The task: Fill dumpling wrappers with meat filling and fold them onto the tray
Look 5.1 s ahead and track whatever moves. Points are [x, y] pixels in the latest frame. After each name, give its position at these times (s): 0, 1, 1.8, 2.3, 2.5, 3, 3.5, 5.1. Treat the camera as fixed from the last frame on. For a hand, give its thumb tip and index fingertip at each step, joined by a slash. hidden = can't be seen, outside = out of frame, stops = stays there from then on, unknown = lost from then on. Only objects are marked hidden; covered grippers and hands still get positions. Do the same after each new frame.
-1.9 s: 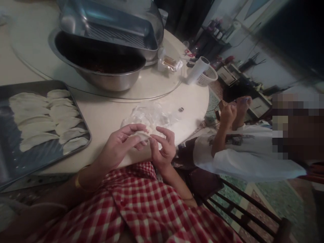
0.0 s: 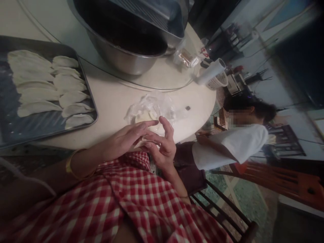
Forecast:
folded dumpling: [142, 140] [139, 139] [140, 138] [148, 132] [146, 134] [32, 117] [38, 117] [37, 120]
left hand: [147, 125]/[155, 123] [144, 124]/[154, 132] [143, 115]/[154, 121] [152, 134]/[155, 121] [150, 138]/[152, 125] [47, 117]/[56, 108] [47, 119]/[54, 114] unknown
right hand: [147, 144]/[145, 136] [136, 146]/[133, 143] [147, 139]/[143, 131] [152, 139]/[150, 127] [152, 139]/[148, 127] [155, 137]/[158, 123] [154, 134]/[156, 124] [169, 130]/[170, 129]

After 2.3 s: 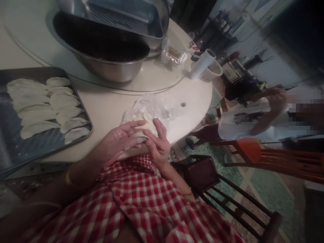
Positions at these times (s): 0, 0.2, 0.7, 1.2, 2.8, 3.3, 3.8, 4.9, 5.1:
folded dumpling: [139, 135] [138, 137] [30, 138] [39, 137] stops
left hand: [142, 136]/[145, 123] [143, 140]/[145, 127] [43, 136]/[52, 126] [46, 138]/[54, 131] unknown
right hand: [146, 141]/[142, 129] [146, 141]/[140, 130] [150, 138]/[151, 124] [150, 136]/[149, 125] [164, 130]/[165, 128] [162, 132]/[163, 127] [157, 129]/[155, 130] [148, 120]/[145, 118] [148, 120]/[145, 118]

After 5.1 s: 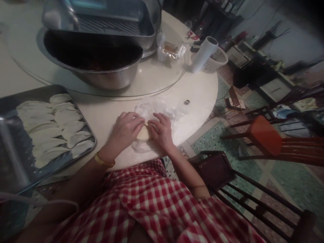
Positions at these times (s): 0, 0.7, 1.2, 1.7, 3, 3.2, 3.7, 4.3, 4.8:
round dumpling wrapper: [144, 132] [145, 132] [144, 132] [142, 136] [133, 126] [135, 125] [126, 121] [133, 129] [133, 128]
long metal spoon: hidden hidden hidden hidden hidden hidden hidden [112, 78] [115, 67]
left hand: [142, 124]/[144, 121] [144, 124]/[146, 120] [140, 131]/[141, 130] [136, 144]/[138, 144] [129, 118]/[136, 114] [128, 113]/[136, 110] [117, 111]/[128, 110] [122, 117]/[134, 119] [120, 116]/[135, 118]
right hand: [150, 124]/[148, 123] [148, 124]/[147, 125] [147, 133]/[146, 128] [146, 140]/[144, 139] [133, 115]/[134, 117] [134, 107]/[134, 107] [128, 52]/[125, 57] [119, 69]/[117, 81] [114, 55]/[118, 59]

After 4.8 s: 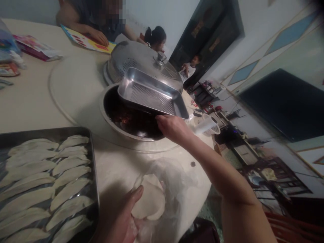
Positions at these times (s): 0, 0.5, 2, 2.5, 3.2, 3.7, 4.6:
round dumpling wrapper: [148, 198] [148, 198] [149, 198] [148, 198] [136, 183] [141, 187] [143, 185]
long metal spoon: [152, 128] [155, 128] [155, 129] [148, 132] [175, 170] [163, 188] [170, 191]
dollop of meat filling: hidden hidden hidden hidden [145, 176] [138, 186] [141, 189]
left hand: [144, 184]/[150, 180] [144, 183]/[148, 181] [147, 185]/[152, 182] [145, 186]/[150, 177] [126, 171]/[141, 159] [128, 172]/[149, 168] [129, 172]/[147, 166]
right hand: [158, 122]/[156, 122] [162, 125]/[157, 124] [163, 126]/[160, 130] [159, 124]/[155, 127] [205, 169]/[197, 167] [189, 200]/[180, 197] [204, 215]/[198, 212]

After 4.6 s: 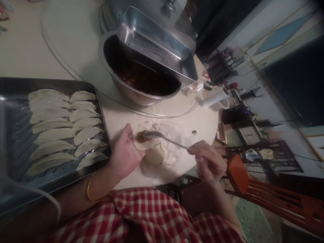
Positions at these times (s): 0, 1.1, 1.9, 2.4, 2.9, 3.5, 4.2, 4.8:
round dumpling wrapper: [145, 137] [146, 137] [146, 136] [145, 138] [145, 137] [163, 159] [167, 163] [167, 164]
long metal spoon: [168, 140] [164, 143] [182, 97] [174, 81] hidden hidden hidden hidden
dollop of meat filling: [143, 136] [145, 135] [146, 135] [145, 137] [145, 137] [163, 159] [168, 164] [168, 164]
left hand: [133, 125]/[149, 123] [133, 124]/[149, 121] [134, 124]/[149, 122] [135, 128]/[149, 125] [135, 128]/[149, 125] [159, 143]/[166, 143] [162, 146]/[173, 147] [162, 145]/[175, 147]
right hand: [196, 157]/[191, 153] [187, 160]/[181, 156] [201, 110]/[196, 108] [180, 81]/[176, 84] [184, 84]/[181, 84] [205, 148]/[199, 143] [214, 175]/[194, 154] [173, 181]/[173, 163]

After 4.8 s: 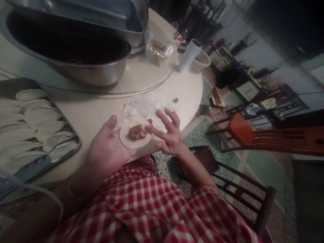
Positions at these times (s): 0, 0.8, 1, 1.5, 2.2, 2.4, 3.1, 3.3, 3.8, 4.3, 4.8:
round dumpling wrapper: [136, 133] [132, 132] [132, 131] [133, 132] [133, 133] [133, 131] [136, 129] [135, 129] [138, 137] [136, 137] [127, 129]
left hand: [119, 115]/[142, 115] [112, 115]/[138, 115] [112, 114]/[138, 114] [112, 115]/[137, 112] [115, 119]/[142, 114] [115, 118]/[142, 113] [116, 113]/[140, 112] [117, 114]/[141, 112] [123, 120]/[144, 116] [123, 120]/[147, 117] [116, 118]/[142, 112]
right hand: [149, 147]/[147, 131] [178, 107]/[173, 110] [181, 128]/[167, 120] [145, 166]/[139, 146] [126, 178]/[125, 152] [124, 176]/[123, 150] [177, 106]/[172, 106] [172, 106]/[170, 108] [145, 137]/[138, 122] [135, 139]/[134, 123] [121, 157]/[121, 129]

